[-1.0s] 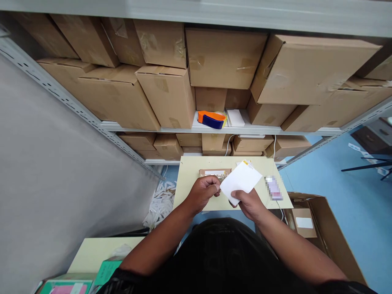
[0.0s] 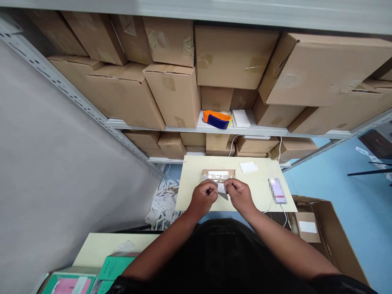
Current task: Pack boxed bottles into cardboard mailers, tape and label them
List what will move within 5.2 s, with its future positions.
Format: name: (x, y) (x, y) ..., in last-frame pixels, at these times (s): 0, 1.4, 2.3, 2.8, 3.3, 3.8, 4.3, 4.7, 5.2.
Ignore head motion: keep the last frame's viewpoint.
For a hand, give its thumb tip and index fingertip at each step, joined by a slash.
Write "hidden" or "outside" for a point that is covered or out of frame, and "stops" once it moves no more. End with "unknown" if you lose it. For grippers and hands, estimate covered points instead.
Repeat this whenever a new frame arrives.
white shipping label: (222, 189) (240, 188) (222, 192) (218, 180) (224, 179) (221, 176) (219, 176) (219, 179) (226, 179)
label backing paper strip: (216, 185) (162, 191) hidden hidden hidden hidden hidden hidden hidden
left hand: (216, 192)/(216, 195) (157, 192)/(157, 195) (211, 191)/(211, 192) (211, 179)/(209, 182) (213, 178)/(212, 183) (211, 178)/(209, 180) (208, 179)/(210, 173) (208, 185)/(204, 178) (210, 179)/(209, 174)
right hand: (226, 183)/(224, 188) (249, 178)/(248, 181) (232, 189)/(234, 191) (234, 181)/(234, 183) (231, 180)/(232, 185) (229, 177)/(229, 178) (227, 179)/(226, 174) (232, 181)/(232, 181) (239, 184)/(236, 185)

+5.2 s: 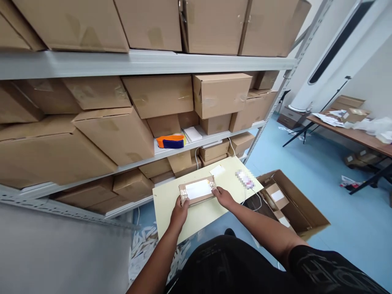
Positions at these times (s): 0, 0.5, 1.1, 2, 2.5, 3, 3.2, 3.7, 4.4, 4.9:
white shipping label: (198, 189) (246, 160) (320, 155) (316, 164) (316, 164) hidden hidden hidden hidden hidden
small taped cardboard parcel: (198, 191) (234, 163) (297, 162) (300, 176) (300, 176) hidden hidden hidden hidden hidden
left hand: (187, 198)/(185, 194) (221, 166)/(214, 160) (285, 158)/(278, 154) (263, 157)/(262, 160) (245, 175)/(244, 178) (232, 219)/(231, 219) (217, 279)/(216, 273) outside outside outside
right hand: (213, 188)/(213, 191) (254, 164)/(249, 171) (318, 169)/(310, 176) (295, 183)/(294, 189) unknown

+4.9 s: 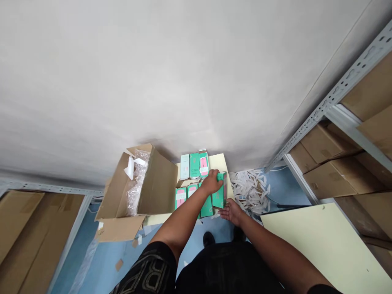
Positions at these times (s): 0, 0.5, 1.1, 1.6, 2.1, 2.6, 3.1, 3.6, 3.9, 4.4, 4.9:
green and pink bottle box: (218, 191) (214, 202) outside outside outside outside outside outside outside outside outside
left hand: (220, 181)/(219, 174) (205, 195)/(201, 186) (265, 253)/(267, 245) outside (333, 289)/(340, 271) outside outside outside outside outside outside
right hand: (225, 200)/(221, 205) (227, 209)/(221, 207) outside outside outside outside outside outside outside outside outside

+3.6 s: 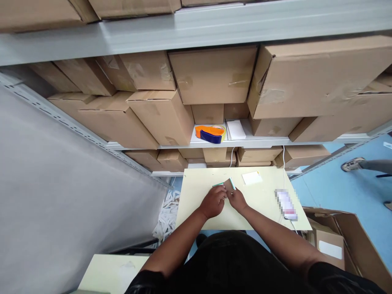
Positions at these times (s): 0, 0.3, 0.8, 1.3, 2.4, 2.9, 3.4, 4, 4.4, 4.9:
green and pink bottle box: (226, 188) (221, 191) (222, 192) (223, 196) (227, 190) (225, 189) (222, 190) (217, 205) stops
white bottle: hidden hidden (223, 197) (223, 197) (228, 194) (224, 191) (212, 192) (203, 205) (205, 204) (234, 210)
left hand: (222, 199)/(227, 198) (219, 196)/(216, 188) (217, 196)/(217, 189) (216, 195)/(219, 195) (226, 198)/(222, 191) (220, 195)/(219, 186) (199, 182)/(192, 170) (190, 178)/(194, 169) (208, 191)/(212, 185) (236, 198)/(231, 185)
right hand: (227, 193)/(224, 191) (222, 186)/(220, 184) (229, 191)/(227, 184) (232, 195)/(230, 195) (226, 201)/(224, 187) (223, 201)/(224, 190) (221, 201)/(223, 182) (218, 207)/(210, 200) (215, 217)/(217, 202) (243, 215)/(233, 208)

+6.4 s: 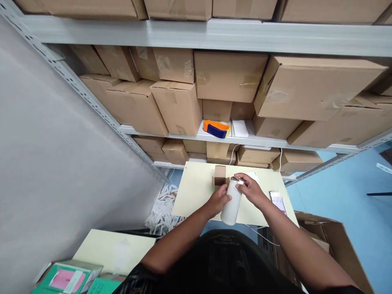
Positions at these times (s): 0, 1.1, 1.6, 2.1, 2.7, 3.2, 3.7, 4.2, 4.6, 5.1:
green and pink bottle box: (219, 178) (221, 183) (222, 182) (223, 185) (222, 184) (218, 183) (198, 165) (201, 166) stops
white bottle: (232, 201) (222, 185) (224, 183) hidden hidden hidden hidden hidden hidden hidden
orange and blue tape dispenser: (216, 129) (216, 129) (216, 129) (216, 129) (216, 129) (216, 129) (216, 129) (216, 129) (218, 131) (241, 195)
left hand: (232, 195)/(233, 188) (215, 183)/(213, 187) (219, 186)/(218, 181) (221, 189)/(223, 182) (220, 193)/(225, 187) (217, 191)/(215, 179) (196, 170)/(196, 161) (191, 191)/(191, 187) (189, 209)/(191, 207) (205, 214)/(207, 211)
right hand: (236, 185)/(235, 177) (221, 188)/(222, 181) (229, 191)/(227, 183) (226, 191)/(226, 186) (227, 191)/(227, 186) (222, 193)/(220, 184) (201, 174)/(200, 166) (217, 149)/(217, 142) (222, 141)/(223, 137) (248, 204)/(246, 202)

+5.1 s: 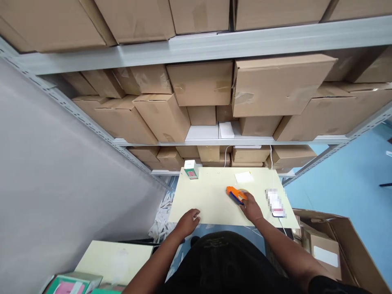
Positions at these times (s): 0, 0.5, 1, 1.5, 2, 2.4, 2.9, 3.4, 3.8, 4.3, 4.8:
orange and blue tape dispenser: (236, 196) (242, 201) (247, 203) stops
left hand: (198, 218)/(200, 215) (204, 223)/(205, 225) (182, 275)/(184, 273) outside outside outside unknown
right hand: (242, 205)/(241, 203) (248, 211)/(244, 204) (226, 237)/(225, 232) (179, 289)/(180, 279) outside/(156, 287) outside outside outside outside unknown

